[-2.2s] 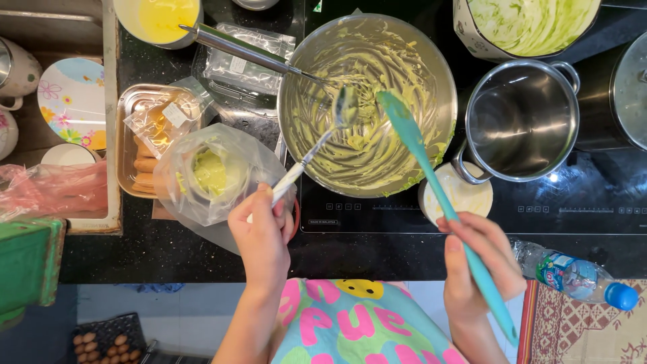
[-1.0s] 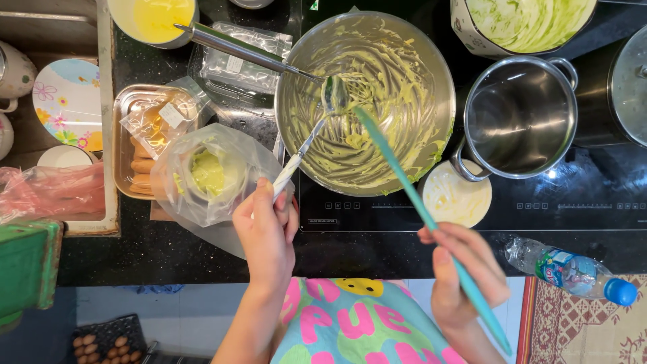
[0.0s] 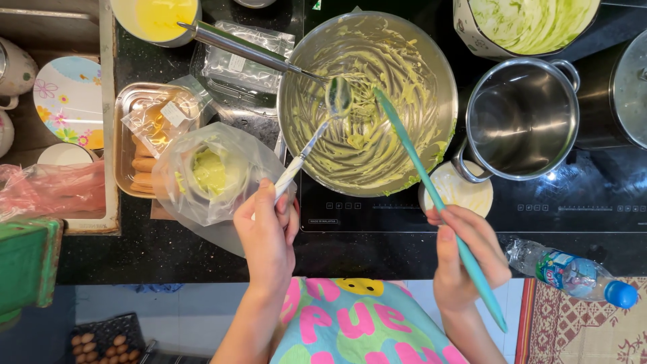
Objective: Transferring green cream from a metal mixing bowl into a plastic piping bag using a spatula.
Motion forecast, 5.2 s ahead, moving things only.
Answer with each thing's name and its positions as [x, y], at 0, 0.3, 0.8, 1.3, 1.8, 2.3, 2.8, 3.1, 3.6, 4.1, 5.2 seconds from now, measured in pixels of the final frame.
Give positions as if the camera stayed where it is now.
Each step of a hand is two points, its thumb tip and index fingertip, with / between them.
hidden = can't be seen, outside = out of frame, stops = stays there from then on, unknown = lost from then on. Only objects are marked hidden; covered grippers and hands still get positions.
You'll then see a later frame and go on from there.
teal silicone spatula: [436, 198] [403, 221] [408, 210] [481, 211] [466, 193] [478, 143] [487, 161] [517, 155] [481, 224] [415, 218] [445, 179]
white-handled metal spoon: [304, 154] [307, 152] [307, 157] [330, 143] [340, 144] [339, 144] [339, 145] [338, 143] [345, 147] [344, 150] [348, 157]
left hand: [264, 182]/[280, 213] [272, 183]/[288, 212] [269, 187]/[288, 218] [310, 175]/[329, 193] [324, 172]/[341, 179] [322, 173]/[340, 181] [321, 173]/[339, 183] [312, 173]/[332, 195] [317, 175]/[333, 201] [322, 178]/[334, 205] [310, 184]/[325, 215]
right hand: [445, 224]/[445, 213] [418, 254]/[419, 238] [419, 236]/[419, 223] [490, 206]/[487, 218] [451, 176]/[457, 193] [453, 136]/[457, 148] [471, 162]/[463, 157] [546, 152]/[541, 157] [527, 284]/[486, 232] [401, 257]/[409, 226] [460, 193]/[446, 183]

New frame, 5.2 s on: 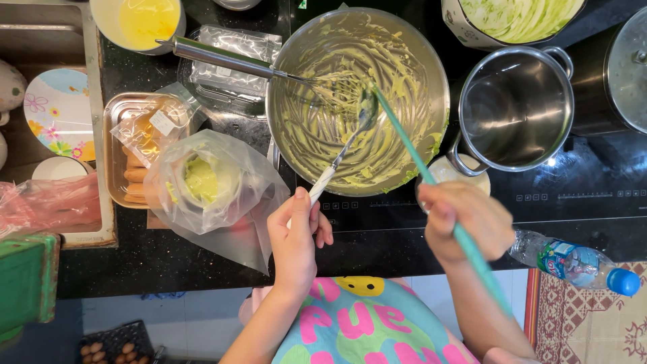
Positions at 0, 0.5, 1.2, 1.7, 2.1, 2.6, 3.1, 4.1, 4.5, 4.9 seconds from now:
teal silicone spatula: [431, 184] [434, 225] [442, 213] [414, 210] [402, 204] [426, 211] [404, 210] [413, 180] [429, 190] [482, 162]
white-handled metal spoon: [336, 164] [327, 160] [327, 158] [330, 156] [335, 159] [329, 153] [327, 153] [334, 158] [322, 152] [311, 152]
left hand: [299, 193]/[315, 223] [302, 189]/[317, 216] [326, 193]/[317, 203] [324, 190]/[315, 191] [332, 195]/[321, 195] [322, 188]/[314, 192] [322, 187]/[312, 187] [325, 191]/[316, 191] [314, 186]/[306, 186] [292, 182]/[282, 187]
right hand: [444, 199]/[432, 187] [469, 253]/[444, 232] [449, 226]/[446, 220] [418, 217]/[416, 215] [408, 213]/[402, 208] [445, 224]/[428, 215] [419, 215]/[403, 213] [425, 193]/[413, 188] [455, 211]/[451, 193] [520, 176]/[519, 176]

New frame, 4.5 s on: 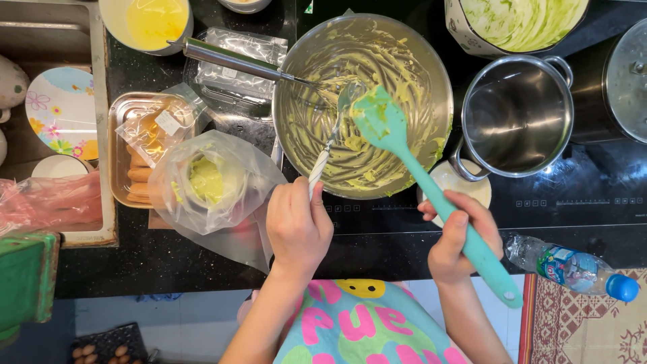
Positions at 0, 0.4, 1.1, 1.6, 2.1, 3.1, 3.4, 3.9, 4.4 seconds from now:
teal silicone spatula: [433, 190] [486, 162] [491, 150] [474, 168] [501, 199] [433, 195] [466, 198] [446, 203] [442, 198]
white-handled metal spoon: [327, 150] [316, 149] [322, 151] [317, 143] [309, 151] [330, 174] [333, 181] [506, 5] hidden
left hand: [318, 184]/[310, 184] [296, 179]/[286, 185] [299, 182]/[290, 181] [292, 175]/[284, 172] [275, 172]/[286, 204] [308, 203]/[301, 218] [301, 213]/[295, 227] [493, 21]/[461, 29] outside
right hand: [459, 211]/[455, 193] [524, 177]/[523, 177] [522, 152]/[522, 158] [519, 169]/[515, 177] [559, 207]/[537, 223] [460, 210]/[458, 219] [481, 184]/[472, 209] [459, 198]/[456, 215] [447, 199]/[452, 211]

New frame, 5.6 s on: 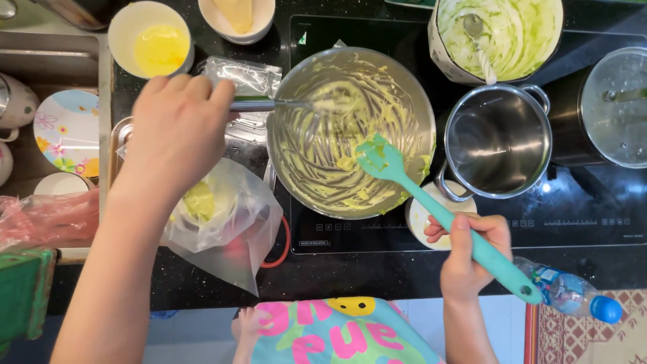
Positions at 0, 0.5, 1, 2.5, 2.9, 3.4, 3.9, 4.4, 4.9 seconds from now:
teal silicone spatula: [442, 213] [445, 223] [407, 207] [450, 178] [419, 205] [428, 190] [463, 203] [452, 214] [459, 210]
steel wire whisk: [273, 104] [272, 154] [286, 154] [282, 156] [274, 157] [284, 161] [267, 157] [279, 159] [278, 161]
left hand: [215, 112]/[217, 105] [238, 195]/[222, 187] [256, 187]/[244, 171] [246, 199]/[234, 178] [242, 198]/[231, 176] [248, 204]/[237, 183] [231, 195]/[215, 183] [238, 195]/[229, 208] [238, 196]/[228, 209]
right hand: [463, 217]/[466, 222] [472, 244]/[485, 253] [431, 213]/[440, 221] [477, 184]/[478, 200] [450, 214]/[457, 229] [452, 191]/[456, 205] [495, 205]/[494, 226] [490, 225]/[494, 234] [495, 223]/[500, 232]

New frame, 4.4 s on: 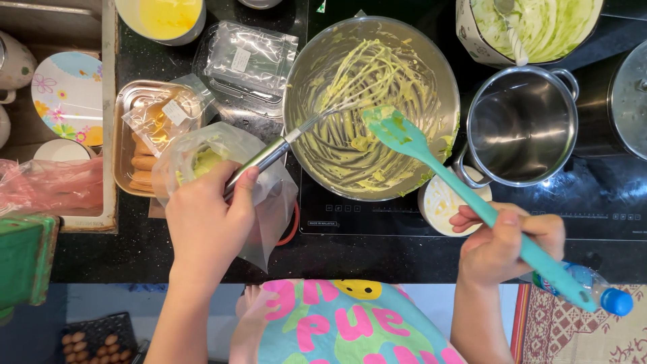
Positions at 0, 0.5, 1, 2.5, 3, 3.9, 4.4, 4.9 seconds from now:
teal silicone spatula: [471, 198] [479, 195] [463, 170] [487, 155] [455, 152] [444, 164] [447, 181] [422, 188]
steel wire whisk: [294, 134] [293, 136] [297, 141] [289, 134] [285, 132] [316, 145] [292, 126] [297, 136]
left hand: [252, 170]/[241, 183] [252, 171]/[241, 184] [258, 175]/[245, 182] [248, 170]/[233, 175] [244, 177]/[232, 165] [272, 176]/[260, 164] [251, 169]/[238, 162] [256, 188]/[255, 190]
right hand: [513, 211]/[514, 220] [519, 208]/[520, 218] [483, 169]/[489, 184] [526, 157]/[526, 168] [484, 166]/[490, 174] [490, 171]/[488, 182] [466, 183]/[468, 190] [429, 207]/[444, 189]

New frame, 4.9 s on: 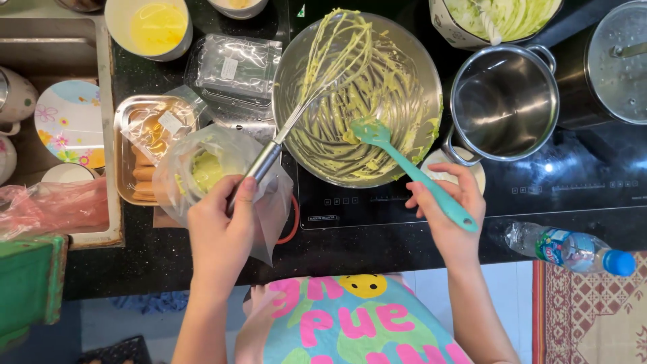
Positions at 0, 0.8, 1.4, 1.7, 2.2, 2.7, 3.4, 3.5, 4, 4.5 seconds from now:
teal silicone spatula: [412, 172] [385, 157] [385, 157] [385, 157] [385, 157] [385, 157] [385, 157] [385, 157] [385, 157] [401, 120]
steel wire whisk: [285, 129] [371, 181] [390, 199] [384, 198] [387, 201] [388, 197] [519, 20] [503, 14] [465, 19] [465, 19]
large steel mixing bowl: [357, 100] [357, 100] [357, 92] [357, 93] [359, 95] [354, 98] [355, 102] [355, 102] [353, 102] [357, 83]
left hand: [251, 180]/[251, 184] [341, 224]/[356, 239] [324, 176]/[327, 175] [325, 175]/[329, 179] [329, 179]/[330, 186] [321, 177]/[324, 184] [319, 176]/[322, 181] [319, 176]/[321, 181] [317, 174]/[319, 179] [313, 125]/[304, 136]
right hand: [418, 186]/[431, 168] [351, 213]/[336, 215] [389, 242]/[392, 226] [391, 243]/[395, 233] [393, 245]/[399, 232] [429, 238]/[401, 243] [521, 71]/[515, 70] [511, 62]/[509, 61] [416, 181]/[447, 141] [432, 151]/[438, 129]

